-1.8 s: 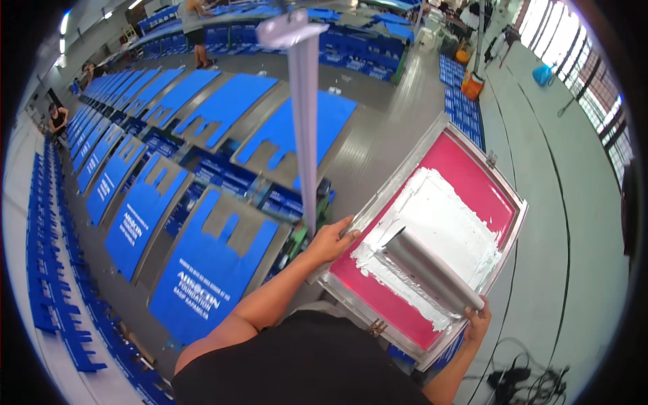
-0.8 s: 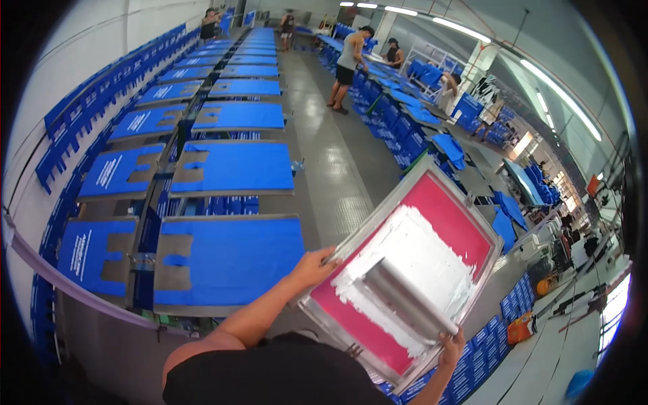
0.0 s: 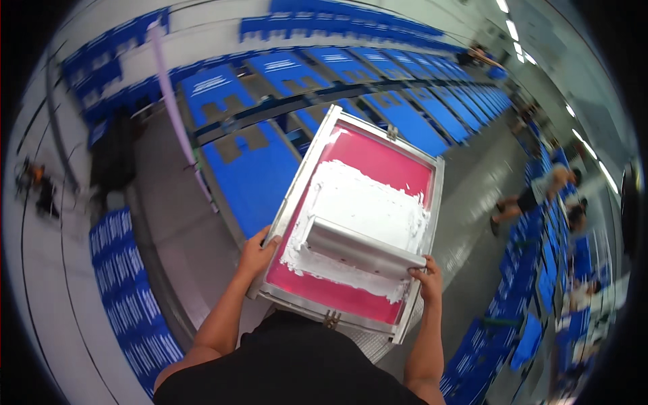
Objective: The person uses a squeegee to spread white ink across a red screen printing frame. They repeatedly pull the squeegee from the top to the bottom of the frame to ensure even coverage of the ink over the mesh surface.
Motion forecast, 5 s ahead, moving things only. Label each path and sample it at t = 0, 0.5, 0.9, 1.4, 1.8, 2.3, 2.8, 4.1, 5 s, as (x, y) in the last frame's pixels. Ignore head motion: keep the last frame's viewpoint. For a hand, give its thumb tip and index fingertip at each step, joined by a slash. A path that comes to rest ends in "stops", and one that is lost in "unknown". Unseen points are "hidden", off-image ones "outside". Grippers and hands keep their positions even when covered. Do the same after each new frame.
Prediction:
red screen printing frame: (354, 225) (293, 201) (285, 194) (282, 202) (281, 200) (279, 195) stops
metal squeegee: (362, 249) (307, 215) (295, 203) (291, 205) (290, 203) (305, 216) (301, 198) (267, 165) (311, 232)
left hand: (279, 238)/(272, 228) (242, 263)/(232, 261) (242, 256)/(234, 258) (241, 255)/(232, 259) (239, 253)/(230, 257) (268, 243)/(246, 233) (261, 215)/(260, 208) (242, 189)/(237, 184) (275, 254)/(270, 240)
right hand: (412, 274)/(413, 264) (353, 197)/(350, 192) (336, 182)/(332, 176) (334, 183)/(329, 177) (333, 184)/(331, 178) (349, 191)/(339, 184) (341, 180)/(331, 176) (304, 155)/(295, 153) (347, 204)/(334, 202)

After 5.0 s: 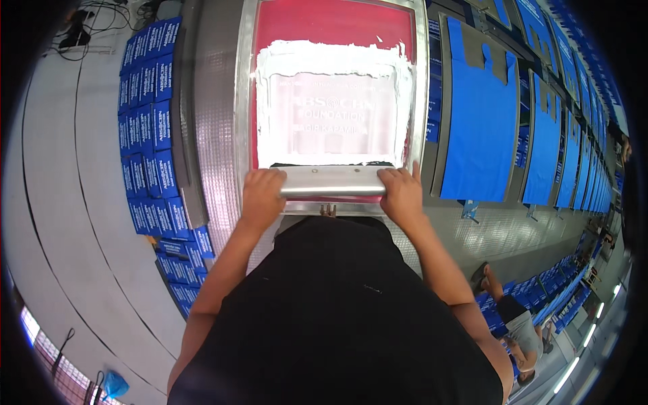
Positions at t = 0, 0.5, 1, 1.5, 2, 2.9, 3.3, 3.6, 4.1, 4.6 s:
red screen printing frame: (333, 101) (333, 101) (333, 101) (328, 103) (332, 98) (326, 108) (337, 101) (352, 102) (339, 103) (341, 111)
metal squeegee: (332, 182) (330, 141) (329, 55) (316, 41) (327, 137) (332, 118) (346, 123) (360, 124) (346, 117) (353, 118)
left hand: (279, 180)/(283, 163) (279, 145)/(277, 132) (285, 69)/(279, 55) (330, 222)/(327, 228) (337, 219)/(334, 232) (233, 151)/(225, 150) (244, 153)/(245, 146) (259, 146)/(260, 139) (251, 146)/(251, 142) (257, 144)/(256, 138)
right hand: (394, 177)/(383, 163) (395, 144)/(385, 132) (397, 66)/(382, 50) (385, 48)/(367, 34) (370, 142)/(357, 127) (387, 127)/(389, 116) (404, 136)/(408, 124) (411, 140)/(417, 127) (401, 127)/(410, 115) (404, 130)/(411, 119)

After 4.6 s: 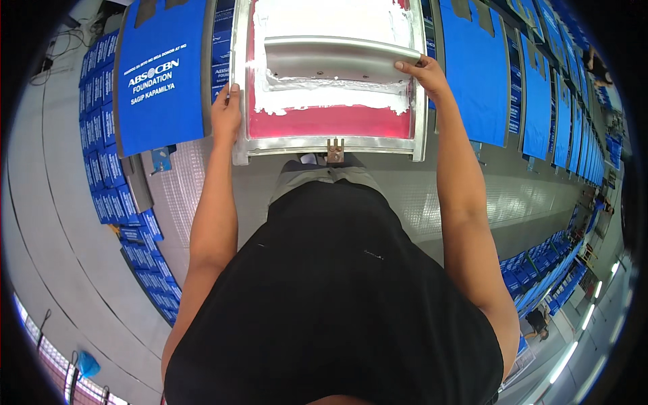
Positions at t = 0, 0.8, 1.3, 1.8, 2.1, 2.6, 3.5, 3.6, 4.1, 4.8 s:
metal squeegee: (341, 57) (341, 59) (339, 86) (338, 122) (332, 13) (332, 39) (337, 101) (337, 111) outside outside
left hand: (237, 84)/(232, 83) (282, 61)/(283, 51) (278, 99)/(280, 82) (282, 126)/(286, 107) (285, 24)/(280, 16) (284, 48)/(282, 35) (278, 107)/(281, 89) (280, 117)/(286, 99) outside (344, 159)/(342, 175)
right hand: (396, 66)/(399, 59) (403, 68)/(394, 59) (404, 93)/(394, 78) (394, 125)/(386, 108) (390, 28)/(380, 17) (390, 53)/(379, 41) (399, 104)/(386, 90) (398, 111)/(386, 97) (397, 2)/outside (373, 9)/outside

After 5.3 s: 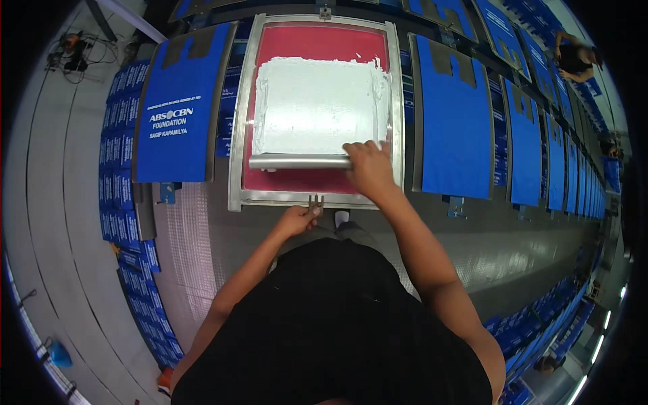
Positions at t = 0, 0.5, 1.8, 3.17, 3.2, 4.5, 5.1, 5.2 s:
red screen printing frame: (321, 109) (317, 113) (411, 125) (409, 128) (410, 127) (403, 121) stops
metal squeegee: (312, 162) (321, 120) (428, 143) (411, 143) (412, 140) (415, 178) (410, 162) (412, 184)
left hand: (317, 208)/(316, 220) (238, 149)/(230, 150) (348, 164)/(333, 155) (331, 163)/(313, 156) (331, 161)/(313, 155) (380, 174)/(380, 162) (368, 167)/(374, 151) (370, 189)/(377, 173)
right hand: (354, 170)/(350, 152) (373, 131)/(376, 128) (477, 157)/(476, 146) (453, 152)/(450, 140) (453, 152)/(450, 140) (447, 181)/(444, 176) (444, 167)/(441, 159) (446, 184)/(442, 175)

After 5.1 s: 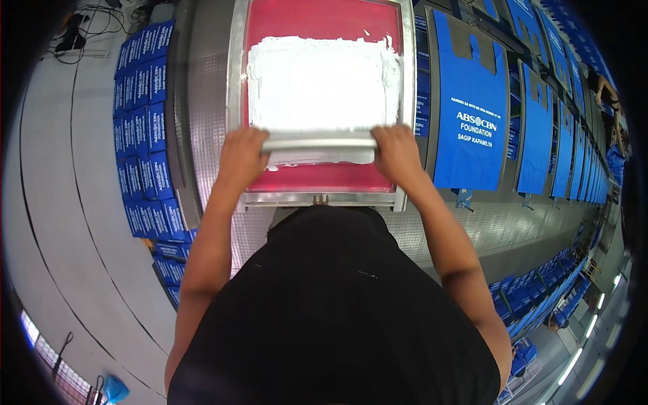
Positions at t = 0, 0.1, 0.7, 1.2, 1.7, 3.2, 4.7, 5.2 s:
red screen printing frame: (322, 94) (322, 94) (322, 94) (322, 94) (322, 94) (323, 98) (316, 99) (413, 120)
metal squeegee: (321, 143) (322, 169) (323, 66) (321, 96) (319, 143) (308, 33) (312, 122) (425, 148)
left hand: (264, 154)/(267, 136) (267, 178)/(270, 160) (277, 78)/(272, 69) (272, 105)/(272, 89) (268, 143)/(271, 131) (327, 217)/(324, 224) (216, 145)/(213, 142) (310, 164)/(303, 153)
right hand: (383, 146)/(376, 136) (384, 168)/(376, 156) (382, 81)/(373, 69) (380, 107)/(372, 93) (381, 143)/(370, 129) (368, 40)/(353, 27) (370, 125)/(374, 116) (483, 172)/(483, 159)

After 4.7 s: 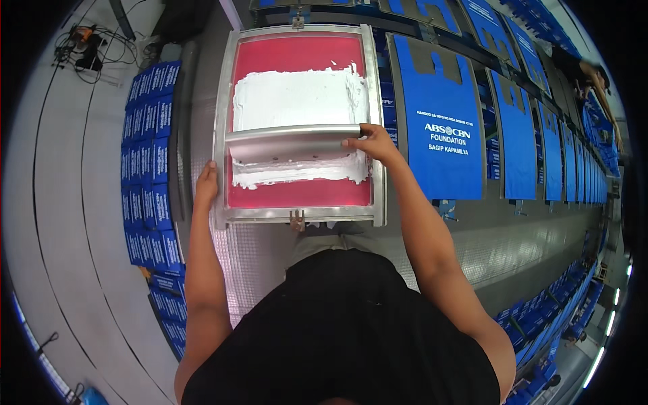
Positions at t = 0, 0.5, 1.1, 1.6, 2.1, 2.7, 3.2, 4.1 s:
red screen printing frame: (300, 124) (383, 132) (514, 208) (522, 199) (515, 170) (506, 164) stops
metal squeegee: (296, 143) (399, 159) (516, 232) (521, 222) (516, 183) (508, 173) (504, 173) (515, 158)
left hand: (212, 161)/(210, 160) (289, 174)/(284, 167) (484, 201)/(475, 184) (491, 182)/(484, 169) (480, 180)/(471, 172) (477, 180)/(464, 175) (477, 179)/(462, 173) (501, 154)/(503, 146)
right hand: (346, 143)/(352, 137) (458, 174)/(458, 164) (537, 262)/(539, 254) (539, 255)/(541, 248) (538, 198)/(537, 193) (530, 180)/(526, 173) (526, 181)/(523, 174) (529, 165)/(527, 160)

